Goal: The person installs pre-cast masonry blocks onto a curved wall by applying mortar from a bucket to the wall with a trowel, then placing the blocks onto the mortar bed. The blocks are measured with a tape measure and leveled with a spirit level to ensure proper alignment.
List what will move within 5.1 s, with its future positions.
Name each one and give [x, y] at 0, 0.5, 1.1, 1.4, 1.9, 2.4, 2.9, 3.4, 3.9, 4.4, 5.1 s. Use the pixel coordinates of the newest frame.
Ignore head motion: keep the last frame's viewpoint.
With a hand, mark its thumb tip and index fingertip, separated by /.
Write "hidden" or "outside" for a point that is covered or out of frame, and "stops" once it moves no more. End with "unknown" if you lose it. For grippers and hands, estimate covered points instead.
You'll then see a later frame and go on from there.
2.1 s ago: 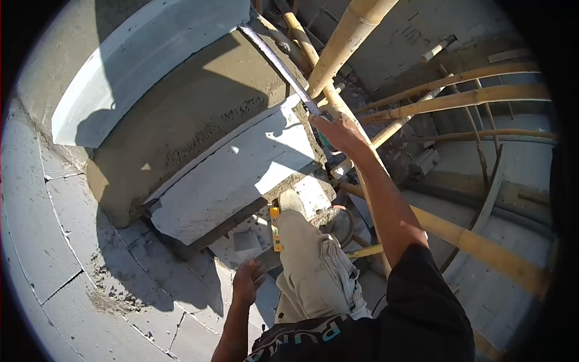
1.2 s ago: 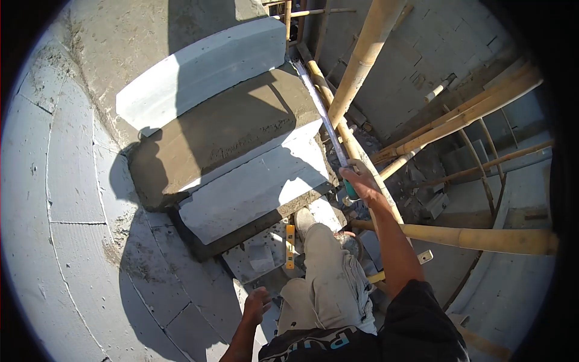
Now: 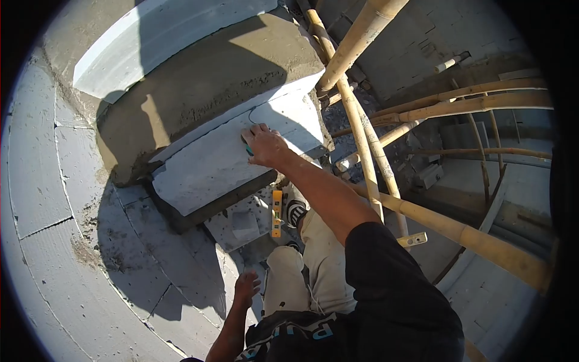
long white masonry block: [167, 33] [167, 33] [167, 33] [167, 33] [167, 33] [167, 33] [167, 33] [167, 33] [167, 33] [167, 33] [176, 20]
left hand: [253, 273]/[254, 272] [259, 262]/[259, 258] [247, 259]/[248, 257] [239, 266]/[236, 263] [235, 268]/[230, 263] [234, 275]/[227, 270] [233, 281]/[227, 278] [199, 262]/[196, 258] [94, 147]/[105, 148] [71, 73]/[78, 86] [68, 87]/[84, 89]
right hand: [252, 160]/[246, 132] [219, 239]/[212, 209] [230, 243]/[227, 234] [218, 240]/[211, 223] [217, 231]/[211, 211] [191, 208]/[187, 193] [230, 233]/[228, 223] [227, 233]/[227, 210] [228, 212]/[228, 193] [305, 6]/[306, 12] outside

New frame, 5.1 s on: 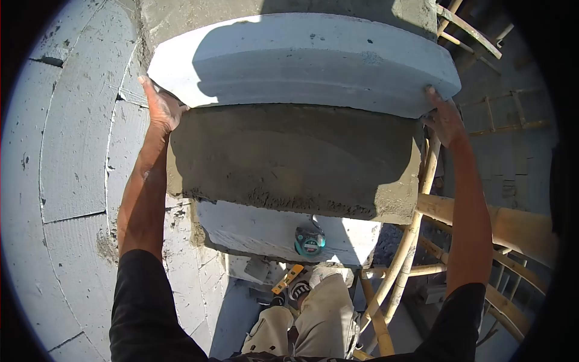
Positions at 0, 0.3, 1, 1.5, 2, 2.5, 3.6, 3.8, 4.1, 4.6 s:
long white masonry block: [306, 63] [293, 63] [317, 74] [322, 77] [325, 79] [329, 76] [301, 73] [296, 68] [296, 68] [307, 74]
left hand: [138, 78]/[165, 73] [137, 77]/[166, 68] [146, 74]/[167, 69] [148, 72]/[169, 71] [147, 74]/[166, 70] [148, 71]/[166, 70] [143, 75]/[166, 67] [141, 74]/[170, 66] [144, 74]/[170, 72] [148, 75]/[177, 66]
right hand: [436, 86]/[432, 87] [433, 86]/[430, 87] [431, 90]/[431, 84] [429, 90]/[431, 84] [430, 101]/[432, 93] [428, 103]/[431, 92] [433, 95]/[433, 92] [433, 95]/[434, 93] [433, 95]/[436, 94] [425, 126]/[454, 122]

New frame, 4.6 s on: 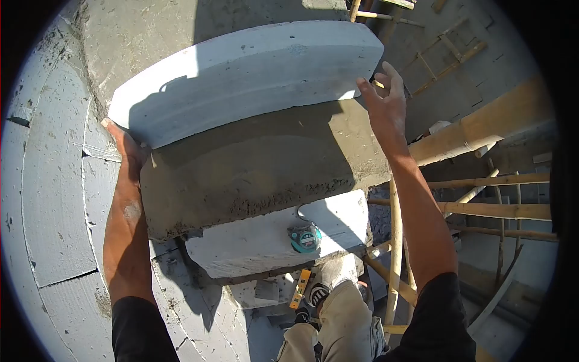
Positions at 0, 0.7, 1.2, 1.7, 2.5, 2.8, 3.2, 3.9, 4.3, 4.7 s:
teal tape measure: [305, 238] [300, 238] [299, 254] [327, 326] [369, 295] [376, 269] [377, 261] [379, 261] [383, 259] [384, 259]
long white masonry block: [246, 77] [243, 82] [243, 82] [243, 82] [243, 82] [243, 82] [243, 82] [243, 82] [243, 82] [266, 81]
left hand: [108, 123]/[131, 111] [105, 116]/[121, 122] [150, 167]/[145, 151] [321, 325]/[314, 314] [274, 315]/[273, 307] [279, 340]/[276, 335] [278, 341]/[275, 337] [283, 330]/[279, 324] [310, 190]/[288, 153] [349, 62]/[357, 21]
right hand: [359, 79]/[384, 67] [296, 256]/[300, 228] [295, 272]/[307, 240] [320, 340]/[327, 308] [367, 298]/[372, 276] [377, 266]/[375, 249] [377, 258]/[378, 241] [378, 255]/[382, 237] [383, 252]/[384, 240] [383, 253]/[382, 239]

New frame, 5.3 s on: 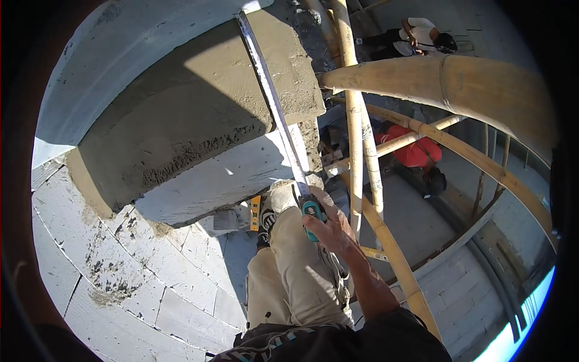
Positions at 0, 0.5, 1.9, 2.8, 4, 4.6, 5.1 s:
teal tape measure: [313, 217] [312, 212] [317, 208] [309, 207] [311, 210] [235, 277] [167, 269]
right hand: [304, 218]/[310, 196] [304, 211]/[309, 186] [311, 209]/[315, 184] [303, 211]/[313, 184] [304, 213]/[313, 186] [227, 286]/[232, 255] [157, 270]/[163, 247]

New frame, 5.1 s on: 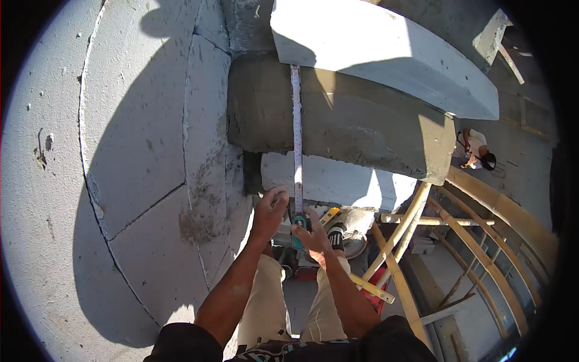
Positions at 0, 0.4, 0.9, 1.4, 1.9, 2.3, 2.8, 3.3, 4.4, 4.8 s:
teal tape measure: [299, 231] [285, 222] [280, 220] [280, 221] [277, 221] [278, 222] [279, 222] [278, 222] [279, 214] [277, 214]
long white masonry block: [389, 50] [389, 50] [389, 50] [389, 50] [389, 50] [389, 50] [375, 51] [374, 50] [423, 74] [425, 76]
left hand: [286, 196]/[284, 189] [276, 202]/[275, 196] [273, 187]/[275, 184] [283, 185]/[285, 186] [281, 182]/[288, 188] [282, 184]/[289, 189] [281, 184]/[289, 190] [281, 182]/[288, 188] [283, 176]/[288, 181] [283, 176]/[287, 181]
right hand: [292, 228]/[300, 210] [280, 219]/[290, 202] [276, 216]/[286, 199] [275, 216]/[286, 199] [286, 217]/[303, 188] [393, 60]/outside [407, 64]/[382, 11] [406, 65]/[383, 10] [402, 63]/[391, 5] [404, 65]/[394, 6]

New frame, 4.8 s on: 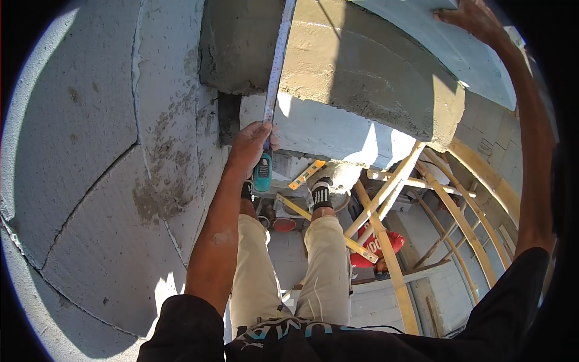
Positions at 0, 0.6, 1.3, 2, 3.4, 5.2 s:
teal tape measure: [262, 171] [264, 173] [266, 173] [272, 179] [270, 177] hidden
long white masonry block: [452, 38] [463, 53] [468, 60] [438, 13] outside hidden

